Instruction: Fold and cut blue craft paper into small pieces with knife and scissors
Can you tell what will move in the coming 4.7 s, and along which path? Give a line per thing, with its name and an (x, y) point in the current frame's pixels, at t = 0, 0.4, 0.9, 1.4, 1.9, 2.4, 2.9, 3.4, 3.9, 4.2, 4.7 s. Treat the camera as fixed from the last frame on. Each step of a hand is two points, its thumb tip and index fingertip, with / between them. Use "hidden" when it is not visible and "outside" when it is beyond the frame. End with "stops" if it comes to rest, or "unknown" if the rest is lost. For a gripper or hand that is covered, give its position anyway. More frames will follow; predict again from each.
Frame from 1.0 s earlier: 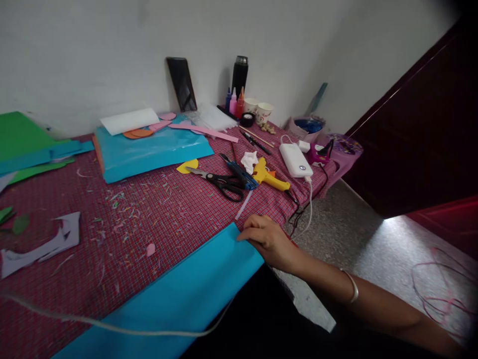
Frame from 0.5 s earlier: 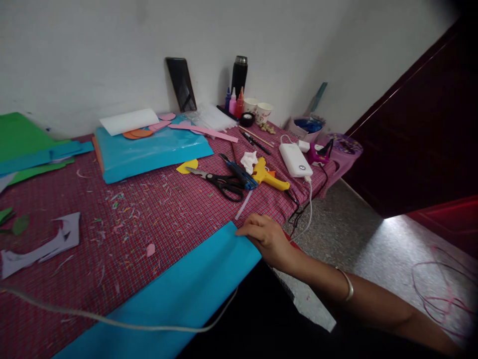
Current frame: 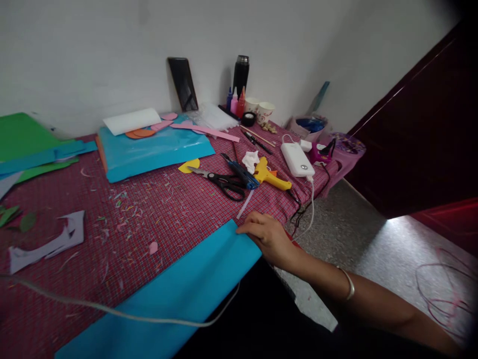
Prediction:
long folded blue paper sheet: (176, 294) (185, 301) (180, 303) (185, 297) (191, 292) (173, 311) (162, 320) (184, 288) (184, 296) (183, 288) (179, 299)
right hand: (244, 232)/(236, 233) (248, 236)/(237, 238) (241, 242)/(234, 243) (238, 244)/(236, 247) (240, 245)/(239, 250) (225, 288)/(213, 274) (231, 302)/(204, 295) (195, 294)/(192, 291) (244, 265)/(227, 266) (208, 286)/(195, 277) (244, 247)/(214, 255)

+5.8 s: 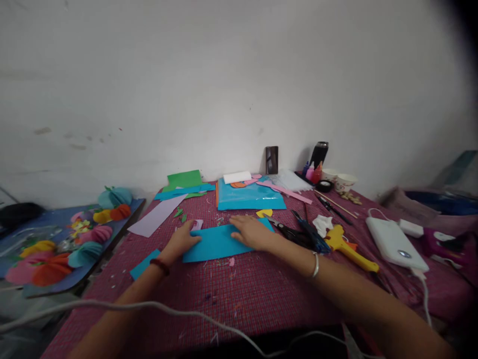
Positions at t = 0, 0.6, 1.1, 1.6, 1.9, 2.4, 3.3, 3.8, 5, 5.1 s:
long folded blue paper sheet: (224, 240) (230, 239) (229, 239) (215, 209) (212, 215) (246, 220) (249, 217) (251, 217) (247, 218) (237, 214)
left hand: (198, 236)/(196, 221) (221, 241)/(220, 225) (215, 239)/(214, 225) (195, 221)/(198, 221) (197, 226)/(200, 226) (218, 234)/(208, 211) (226, 239)/(227, 235) (219, 240)/(222, 227) (233, 243)/(228, 258) (228, 238)/(228, 249)
right hand: (234, 234)/(231, 221) (235, 242)/(233, 225) (247, 239)/(241, 222) (246, 238)/(236, 236) (232, 247)/(223, 231) (269, 205)/(256, 202) (269, 203)/(260, 200) (255, 213)/(254, 207) (251, 221)/(245, 215) (242, 236)/(235, 228)

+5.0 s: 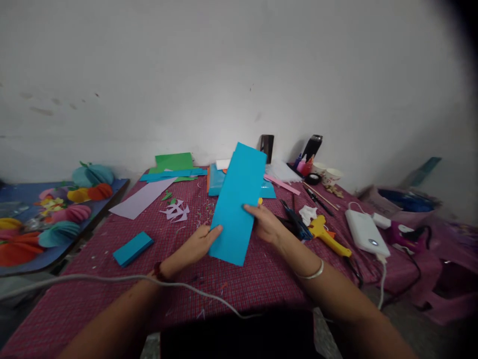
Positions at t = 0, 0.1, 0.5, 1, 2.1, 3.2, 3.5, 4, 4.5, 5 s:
long folded blue paper sheet: (239, 203) (230, 199) (218, 207) (218, 192) (223, 207) (241, 247) (234, 246) (237, 252) (233, 256) (232, 258)
left hand: (224, 228)/(218, 241) (219, 222)/(218, 233) (214, 219)/(210, 230) (215, 221)/(209, 234) (223, 226)/(224, 231) (236, 246)/(242, 237) (227, 226)/(227, 229) (220, 225)/(223, 228) (218, 216)/(220, 223) (221, 218)/(221, 227)
right hand: (244, 207)/(237, 201) (234, 221)/(226, 213) (225, 236)/(227, 235) (230, 225)/(224, 228) (231, 222)/(227, 215) (250, 201)/(244, 195) (237, 212)/(234, 207) (238, 212)/(233, 209) (231, 219)/(228, 213) (229, 222)/(228, 203)

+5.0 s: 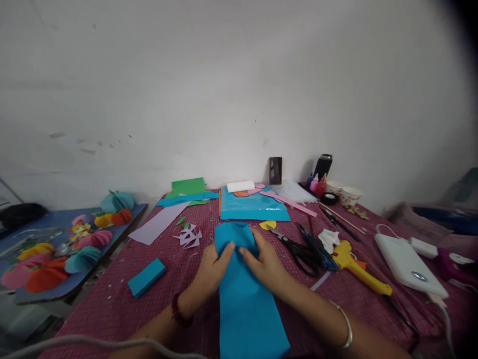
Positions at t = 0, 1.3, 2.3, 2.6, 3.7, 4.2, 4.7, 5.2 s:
left hand: (234, 245)/(234, 254) (233, 240)/(228, 256) (225, 239)/(225, 239) (225, 240)/(225, 237) (219, 237)/(215, 236) (217, 235)/(215, 244) (217, 234)/(214, 243) (217, 234)/(212, 238)
right hand: (242, 249)/(240, 229) (255, 228)/(253, 229) (233, 245)/(227, 233) (234, 243)/(228, 232) (238, 239)/(238, 242) stops

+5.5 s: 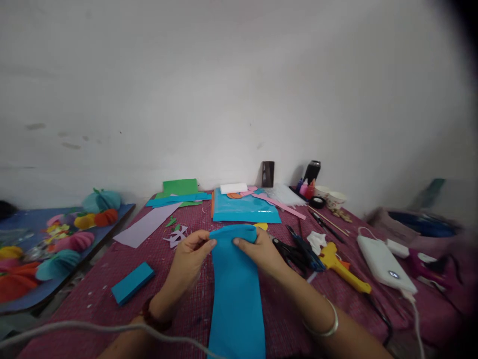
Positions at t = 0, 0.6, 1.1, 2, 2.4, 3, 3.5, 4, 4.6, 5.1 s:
long folded blue paper sheet: (237, 291) (246, 295) (252, 289) (239, 293) (236, 293) (211, 269) (201, 271) (213, 269) (214, 268) (193, 260)
left hand: (216, 240)/(213, 239) (218, 242)/(215, 240) (218, 242)/(213, 245) (206, 235)/(201, 237) (203, 234)/(198, 235) (180, 221)/(176, 226) (171, 224)/(168, 227) (203, 232)/(204, 230) (211, 239)/(210, 238) (209, 235)/(206, 236)
right hand: (233, 241)/(233, 238) (239, 241)/(239, 239) (256, 218)/(259, 232) (245, 228)/(248, 232) (229, 244)/(238, 247) (220, 261)/(217, 264) (235, 255)/(221, 240) (222, 261)/(209, 252) (225, 284)/(208, 269) (257, 228)/(249, 215)

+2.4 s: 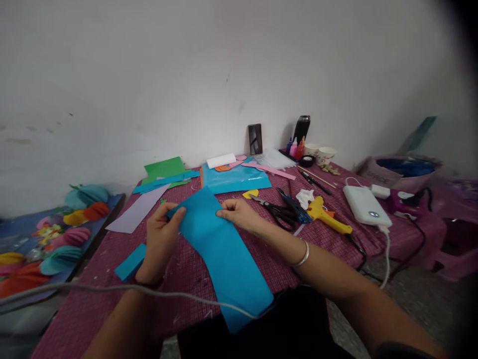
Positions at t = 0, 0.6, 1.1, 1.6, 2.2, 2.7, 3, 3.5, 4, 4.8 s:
long folded blue paper sheet: (226, 256) (202, 240) (196, 243) (205, 240) (206, 238) (183, 235) (186, 240) (171, 187) (181, 181) (139, 182)
black-handled scissors: (276, 210) (276, 210) (276, 210) (276, 210) (276, 210) (276, 211) (276, 212) (269, 208) (275, 210) (249, 179)
left hand: (186, 211)/(182, 213) (161, 203)/(159, 209) (156, 208)/(154, 210) (189, 209)/(191, 207) (199, 214)/(199, 213) (195, 211)/(194, 212) (194, 209)/(185, 196) (163, 180)/(166, 175) (170, 181)/(174, 180) (147, 195)/(140, 199)
right hand: (215, 216)/(225, 217) (208, 233)/(208, 235) (222, 224)/(208, 213) (214, 232)/(199, 226) (218, 250)/(200, 240) (244, 195)/(235, 185) (278, 207)/(277, 202) (282, 215)/(272, 207) (276, 213)/(267, 206) (256, 192)/(247, 181)

